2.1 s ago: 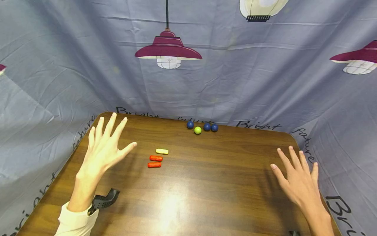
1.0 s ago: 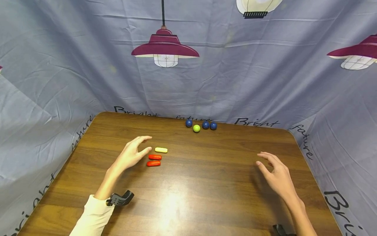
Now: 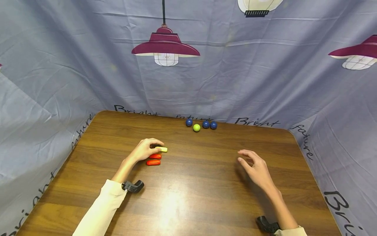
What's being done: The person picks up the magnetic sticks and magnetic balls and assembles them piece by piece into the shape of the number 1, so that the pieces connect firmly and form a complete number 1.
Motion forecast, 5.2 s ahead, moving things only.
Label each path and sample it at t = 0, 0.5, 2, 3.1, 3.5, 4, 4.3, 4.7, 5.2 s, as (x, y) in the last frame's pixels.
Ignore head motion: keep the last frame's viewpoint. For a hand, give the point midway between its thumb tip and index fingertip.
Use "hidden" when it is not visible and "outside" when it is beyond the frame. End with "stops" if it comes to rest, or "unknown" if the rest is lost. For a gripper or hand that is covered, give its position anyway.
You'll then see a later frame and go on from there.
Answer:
yellow magnetic stick: (162, 149) (161, 149) (162, 149) (162, 148) (162, 148) (162, 148) (163, 147) (170, 148) (181, 153)
left hand: (166, 148) (166, 149) (165, 149) (165, 148) (166, 148) (165, 149) (167, 148) (173, 149) (184, 154)
right hand: (243, 156) (235, 147) (221, 126) (218, 124) (219, 125) stops

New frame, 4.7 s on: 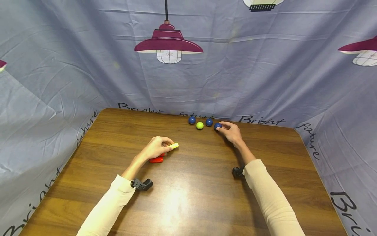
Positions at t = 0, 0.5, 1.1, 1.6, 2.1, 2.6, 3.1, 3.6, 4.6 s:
yellow magnetic stick: (173, 146) (184, 151) (189, 153) (194, 154) (198, 154) (201, 153) (202, 152) (203, 151) (204, 148)
blue magnetic ball: (218, 127) (217, 127) (217, 127) (214, 129) (212, 131) (211, 133) (210, 134) (207, 136) (207, 138)
left hand: (176, 147) (187, 152) (193, 153) (197, 155) (202, 154) (204, 153) (206, 153) (208, 151) (208, 147)
right hand: (222, 126) (222, 126) (221, 126) (218, 128) (216, 130) (215, 132) (215, 134) (212, 135) (211, 137)

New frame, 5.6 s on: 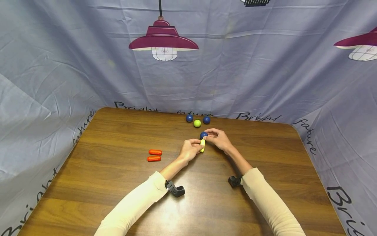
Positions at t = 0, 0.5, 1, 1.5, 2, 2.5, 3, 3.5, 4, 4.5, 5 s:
left hand: (207, 145) (207, 144) (207, 144) (207, 144) (206, 143) (206, 142) (199, 130) (200, 124) stops

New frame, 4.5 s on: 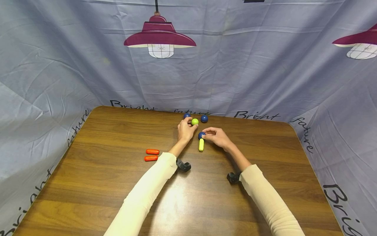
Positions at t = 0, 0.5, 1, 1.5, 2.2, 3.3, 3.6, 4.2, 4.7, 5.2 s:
lime green magnetic ball: (195, 122) (195, 122) (195, 122) (195, 122) (194, 127) (200, 148) (201, 153) stops
left hand: (198, 121) (199, 121) (199, 121) (199, 122) (198, 127) (204, 149) (205, 153) stops

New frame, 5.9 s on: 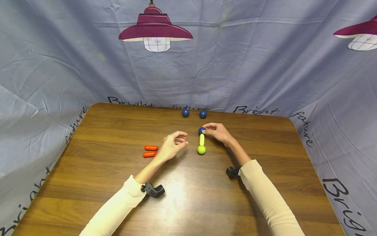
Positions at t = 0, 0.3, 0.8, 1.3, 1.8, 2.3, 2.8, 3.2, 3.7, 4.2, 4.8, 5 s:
red magnetic stick: (151, 148) (151, 148) (151, 148) (151, 148) (152, 147) (153, 145) (164, 143) (174, 145) (186, 150) (194, 156) (199, 159) (199, 160)
left hand: (191, 140) (173, 134) (157, 143) (156, 147) (155, 147) (157, 145) (167, 144) (178, 147) (189, 151) (198, 156) (203, 158) (204, 159)

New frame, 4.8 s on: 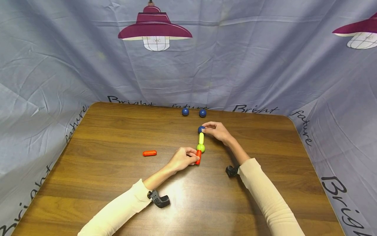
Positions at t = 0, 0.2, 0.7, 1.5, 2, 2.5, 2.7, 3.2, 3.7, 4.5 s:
left hand: (202, 157) (203, 158) (204, 158) (205, 159) (205, 159) (205, 159) (205, 159) (205, 159) (205, 159) (202, 149)

